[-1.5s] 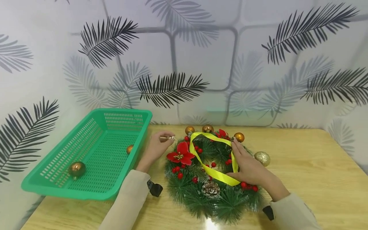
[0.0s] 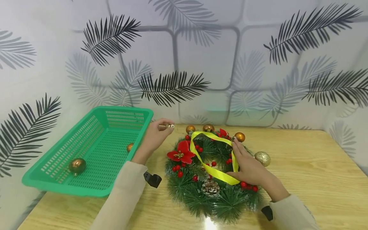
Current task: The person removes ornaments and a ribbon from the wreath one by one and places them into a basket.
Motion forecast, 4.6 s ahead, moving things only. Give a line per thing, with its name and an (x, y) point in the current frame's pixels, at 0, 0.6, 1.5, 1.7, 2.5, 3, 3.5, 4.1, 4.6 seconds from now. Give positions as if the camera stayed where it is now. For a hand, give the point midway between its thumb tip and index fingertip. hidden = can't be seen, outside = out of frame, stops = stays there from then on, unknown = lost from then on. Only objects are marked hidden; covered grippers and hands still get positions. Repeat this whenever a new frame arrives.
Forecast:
small copper ball ornament: (164, 127) (160, 122) (140, 121) (135, 121) (127, 125) (124, 126) (125, 145) hidden hidden
left hand: (176, 125) (172, 121) (153, 119) (150, 120) (141, 124) (137, 125) (137, 126) (145, 123) (155, 125)

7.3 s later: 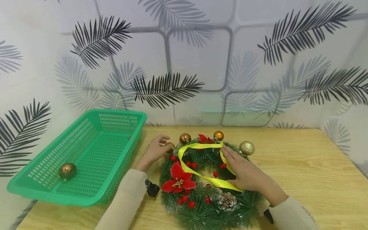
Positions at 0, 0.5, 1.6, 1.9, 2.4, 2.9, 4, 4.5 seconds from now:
green Christmas wreath with yellow ribbon: (209, 185) (209, 182) (210, 177) stops
small matte orange-gold ball ornament: (170, 147) (168, 148) (163, 149) (163, 149) (163, 149) (163, 149) (160, 141) (159, 137)
shiny bronze ball ornament: (185, 139) (181, 140) (176, 139) (175, 140) stops
left hand: (173, 139) (172, 141) (169, 145) (169, 145) (169, 145) (168, 143) (164, 135) (164, 130)
right hand: (221, 161) (219, 157) (219, 144) (229, 141) (233, 152) unknown

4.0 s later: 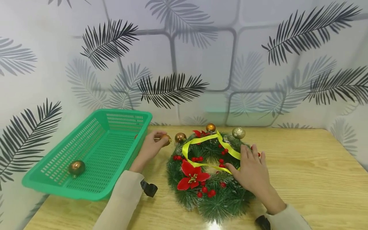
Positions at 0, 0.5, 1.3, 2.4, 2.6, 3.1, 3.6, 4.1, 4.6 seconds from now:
small matte orange-gold ball ornament: (165, 140) (164, 136) (154, 128) (125, 124) (122, 124) (119, 129) (119, 133) (120, 134) (102, 166)
left hand: (169, 134) (169, 129) (159, 120) (134, 117) (131, 118) (127, 122) (128, 126) stops

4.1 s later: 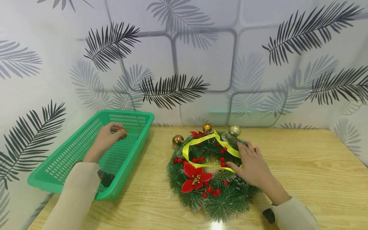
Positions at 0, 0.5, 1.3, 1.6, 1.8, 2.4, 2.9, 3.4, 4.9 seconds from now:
small matte orange-gold ball ornament: (122, 134) (105, 163) stops
shiny bronze ball ornament: (178, 141) (178, 141) (178, 141) (178, 141) (178, 141) (178, 141) (178, 141) (178, 141) (171, 146)
left hand: (131, 127) (131, 127) (150, 118) (157, 118) (164, 119) (169, 126) (172, 128) (173, 130) (172, 142)

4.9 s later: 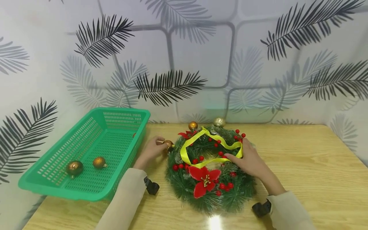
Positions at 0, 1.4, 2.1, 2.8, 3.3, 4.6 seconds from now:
shiny bronze ball ornament: (168, 145) (166, 149) (167, 145) (171, 139) (171, 138) (160, 128)
left hand: (169, 140) (170, 145) (171, 141) (176, 136) (175, 134) (165, 123)

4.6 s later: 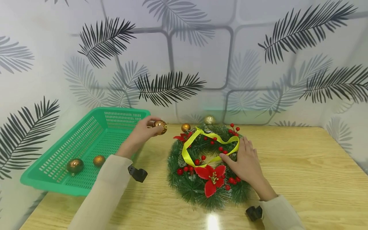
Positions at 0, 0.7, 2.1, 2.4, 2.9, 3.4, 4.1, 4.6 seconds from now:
shiny bronze ball ornament: (160, 127) (145, 124) (115, 125) (114, 128) (113, 135) (111, 161) stops
left hand: (165, 123) (150, 120) (124, 119) (124, 123) (123, 129) (125, 131) (131, 126) (141, 118)

